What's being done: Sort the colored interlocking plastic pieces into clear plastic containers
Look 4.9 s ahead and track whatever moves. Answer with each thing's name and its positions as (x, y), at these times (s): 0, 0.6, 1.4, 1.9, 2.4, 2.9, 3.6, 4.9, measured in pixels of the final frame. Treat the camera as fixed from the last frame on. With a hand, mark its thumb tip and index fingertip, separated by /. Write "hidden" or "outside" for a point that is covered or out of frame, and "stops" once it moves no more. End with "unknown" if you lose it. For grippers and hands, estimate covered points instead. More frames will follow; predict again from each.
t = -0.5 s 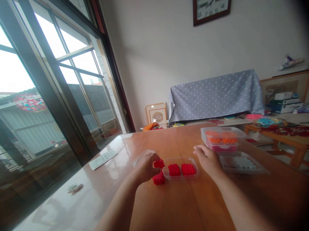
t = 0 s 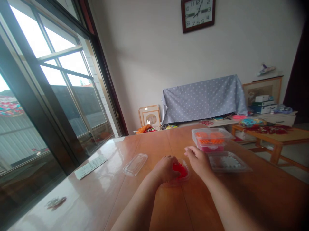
red interlocking plastic piece: hidden (150, 182) (147, 181) (160, 168) (164, 172) stops
red interlocking plastic piece: hidden hidden hidden hidden hidden (148, 181) (147, 183) (179, 171)
left hand: (178, 175)/(178, 166) (156, 170)/(158, 165) (147, 189)/(148, 175) (160, 175)/(160, 163) (161, 173)/(162, 167) (148, 193)/(149, 178) (145, 194)/(147, 180) (173, 169)/(173, 164)

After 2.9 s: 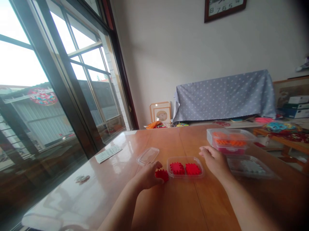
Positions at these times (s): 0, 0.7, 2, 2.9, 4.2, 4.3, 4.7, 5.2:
red interlocking plastic piece: (161, 173) (160, 174) (193, 167) (193, 167) hidden hidden hidden hidden
red interlocking plastic piece: hidden hidden hidden (160, 172) (176, 166) (176, 166) (176, 166) hidden
red interlocking plastic piece: hidden hidden hidden hidden (163, 174) (162, 175) (159, 164) (189, 163)
left hand: (161, 183)/(162, 169) (158, 184)/(160, 171) (187, 164)/(187, 160) (159, 179)/(160, 172) (162, 182)/(163, 171) (161, 184)/(163, 174) (158, 170)/(158, 163) (188, 170)/(188, 160)

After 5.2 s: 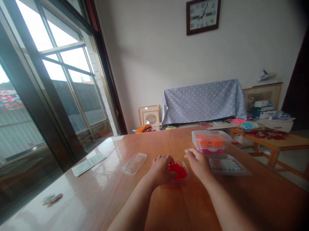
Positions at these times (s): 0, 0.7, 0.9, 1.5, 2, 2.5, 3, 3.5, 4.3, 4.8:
clear plastic lid: (134, 164) (134, 164) (134, 164) (134, 164) (127, 163) (130, 163) (140, 158) (139, 159) (137, 167) (137, 164)
left hand: (174, 175)/(173, 165) (147, 161)/(148, 159) (137, 163)/(138, 163) (135, 174)/(137, 170) (136, 169)/(125, 161) (138, 171)/(128, 163) (136, 165)/(134, 162) (143, 170)/(145, 167) (145, 176)/(138, 163) (144, 172)/(140, 167)
right hand: (187, 151)/(185, 154) (182, 156)/(179, 157) (176, 164)/(172, 163) (179, 159)/(177, 159) stops

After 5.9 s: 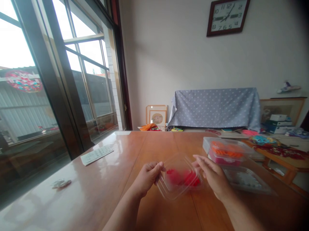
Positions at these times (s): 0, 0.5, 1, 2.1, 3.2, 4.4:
clear plastic lid: (177, 176) (183, 171) (182, 173) stops
left hand: (164, 163)/(165, 173) (161, 160)/(162, 166) (167, 167)/(164, 171) (168, 169)/(165, 175) stops
right hand: (199, 159)/(194, 157) (199, 161)/(198, 158) (197, 165)/(195, 163) (197, 168)/(195, 171) stops

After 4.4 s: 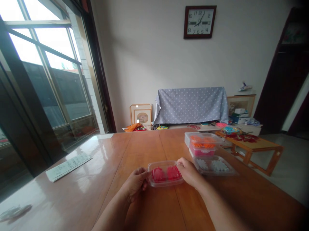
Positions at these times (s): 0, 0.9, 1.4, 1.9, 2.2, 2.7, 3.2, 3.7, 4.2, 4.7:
clear plastic lid: (165, 172) (166, 172) (181, 171) (210, 160) (214, 157) stops
clear container of red pieces: (166, 175) (166, 175) (182, 174) (210, 164) (213, 162) stops
left hand: (151, 171)/(148, 176) (152, 171)/(148, 176) (160, 177)/(161, 173) (158, 174)/(160, 172) (157, 173)/(159, 171) (159, 174)/(160, 174) (159, 175)/(160, 175) (159, 171)/(159, 172) (174, 142)/(179, 146) (188, 135)/(195, 137)
right hand: (178, 164)/(177, 166) (180, 173)/(184, 176) (200, 171)/(200, 170) (227, 161)/(228, 159) (232, 158)/(231, 159) (232, 155)/(229, 157) (236, 157)/(230, 157) (247, 152)/(241, 151) (251, 140)/(241, 140) (238, 142)/(230, 141)

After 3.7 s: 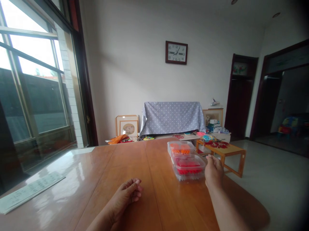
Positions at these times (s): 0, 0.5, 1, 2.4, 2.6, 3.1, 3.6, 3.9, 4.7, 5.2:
small translucent white box: (173, 145) (173, 145) (173, 145) hidden (173, 146) (169, 150) (152, 159) (142, 171) (135, 177) (136, 177)
left hand: (139, 180)/(141, 183) (155, 151)/(160, 155) (167, 144)/(174, 146) unknown
right hand: (210, 156)/(208, 155) (212, 146)/(207, 147) (205, 148)/(201, 148) (209, 150)/(207, 149) (208, 151)/(207, 153) (206, 152)/(207, 153) unknown

